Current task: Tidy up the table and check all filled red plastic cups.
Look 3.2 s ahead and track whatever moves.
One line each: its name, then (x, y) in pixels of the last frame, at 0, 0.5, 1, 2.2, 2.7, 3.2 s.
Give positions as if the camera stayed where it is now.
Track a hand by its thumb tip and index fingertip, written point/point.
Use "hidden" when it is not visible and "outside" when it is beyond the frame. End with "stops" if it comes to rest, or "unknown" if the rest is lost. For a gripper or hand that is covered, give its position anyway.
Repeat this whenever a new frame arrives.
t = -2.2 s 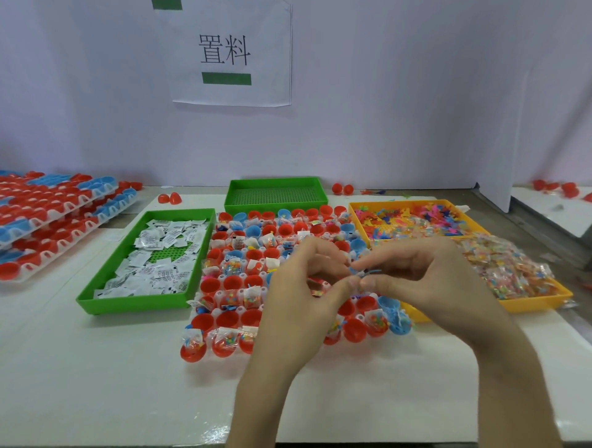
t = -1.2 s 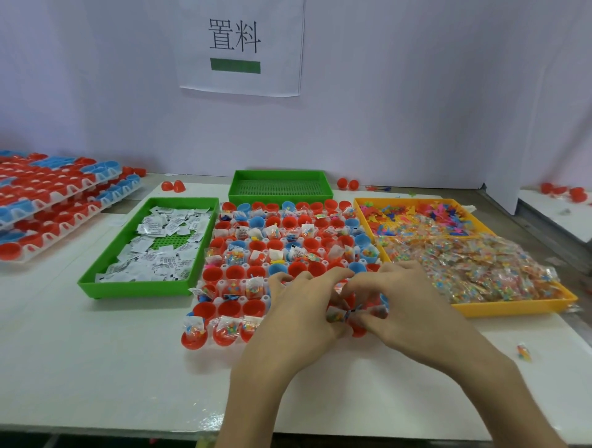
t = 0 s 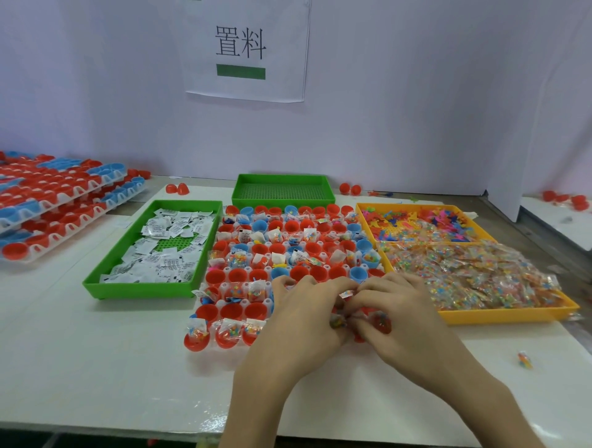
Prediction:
tray of filled red and blue cups: (290, 264) (290, 264) (290, 264) (298, 302) (328, 294) hidden
candy packet bundled with white label: (352, 316) (358, 323) (358, 323) (379, 360) (412, 366) hidden
left hand: (353, 312)/(363, 276) (283, 249)/(298, 231) (134, 332)/(148, 307) unknown
right hand: (351, 324)/(342, 321) (447, 302)/(433, 295) (435, 340)/(427, 322) (432, 336)/(406, 326) (473, 334)/(445, 319) unknown

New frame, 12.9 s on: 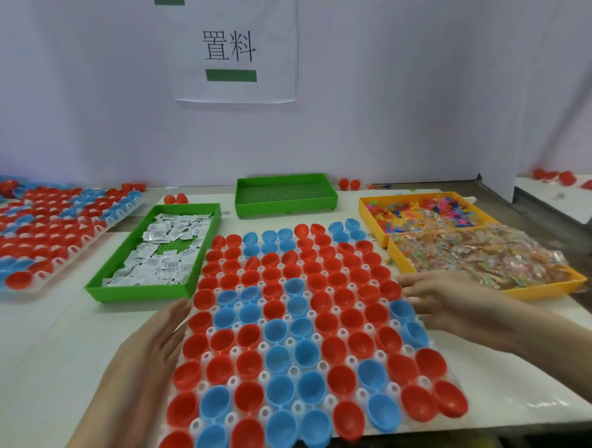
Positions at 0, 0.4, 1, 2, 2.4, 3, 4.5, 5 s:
tray of empty red and blue cups: (298, 323) (303, 317) (311, 308) hidden hidden hidden (315, 281) (315, 281)

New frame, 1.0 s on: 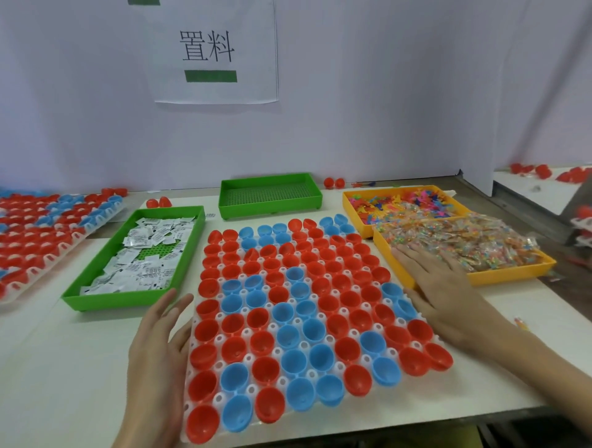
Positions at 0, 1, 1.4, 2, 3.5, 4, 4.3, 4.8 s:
tray of empty red and blue cups: (298, 307) hidden hidden hidden (301, 276) stops
small white paper label: hidden hidden hidden hidden hidden (270, 203) (283, 211) (274, 214)
clear candy packet: hidden hidden hidden hidden hidden (334, 208) (287, 213) (275, 216)

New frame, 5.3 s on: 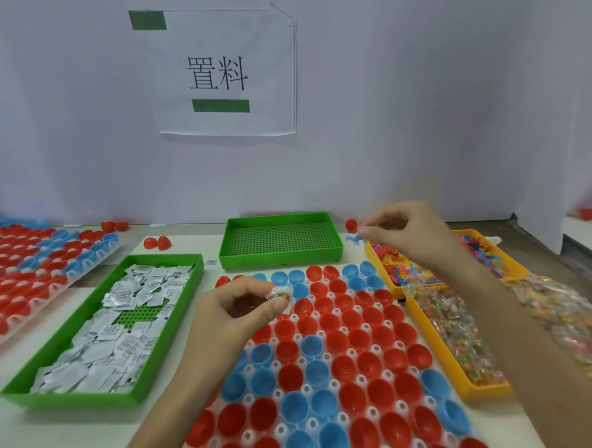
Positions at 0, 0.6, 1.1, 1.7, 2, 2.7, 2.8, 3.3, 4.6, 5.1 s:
small white paper label: (281, 297) (283, 302) (344, 254) (371, 279) stops
clear candy packet: (280, 298) (281, 300) (344, 256) (371, 281) stops
small blue plastic toy: (354, 239) (279, 286) hidden hidden hidden hidden hidden hidden hidden hidden
small white paper label: hidden hidden hidden hidden hidden hidden hidden (224, 268) (259, 292) (252, 292)
left hand: (285, 307)/(281, 293) (288, 309)/(274, 300) (275, 288)/(265, 283) (241, 275)/(244, 284) (203, 269)/(213, 268) (162, 309)/(163, 308) (163, 294)/(161, 301) (226, 280)/(224, 270) (253, 291)/(258, 286) (247, 289)/(251, 285)
right hand: (358, 232)/(361, 232) (282, 275)/(276, 284) (339, 255)/(337, 252) (365, 283)/(365, 276) (364, 278)/(366, 273) (406, 268)/(407, 271) (409, 259)/(410, 262) (407, 270)/(409, 270) (399, 239)/(400, 231) (450, 263)/(451, 261)

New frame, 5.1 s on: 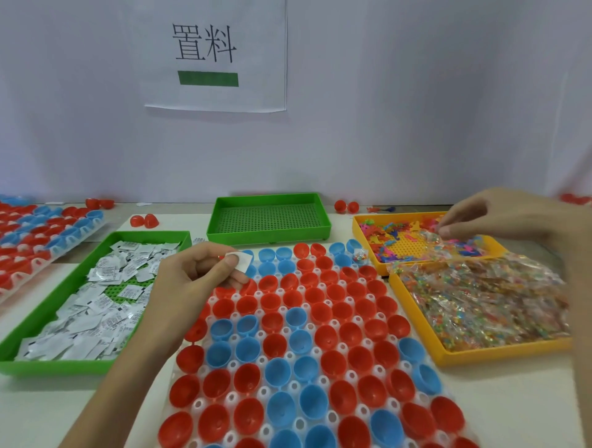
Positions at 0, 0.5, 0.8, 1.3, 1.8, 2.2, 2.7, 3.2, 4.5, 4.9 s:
small white paper label: (240, 261) (244, 263) (242, 259) (243, 264) (243, 265) (244, 266) (246, 266) (246, 266) (260, 269) (258, 267)
clear candy packet: hidden (437, 238) (452, 249) hidden hidden hidden hidden hidden hidden hidden
left hand: (235, 259)/(239, 255) (238, 261)/(244, 257) (238, 258)/(242, 254) (237, 261)/(245, 256) (238, 262)/(246, 256) (239, 263)/(246, 259) (238, 262)/(247, 256) (241, 264)/(247, 259) (255, 270)/(259, 260) (254, 269)/(262, 251)
right hand: (435, 237)/(436, 236) (429, 248)/(429, 240) (441, 238)/(436, 237) (419, 247)/(414, 239) (447, 233)/(444, 236) (431, 227)/(428, 229) (430, 242)/(422, 238) (432, 215)/(431, 210) (385, 253)/(376, 243) (416, 263)/(412, 257)

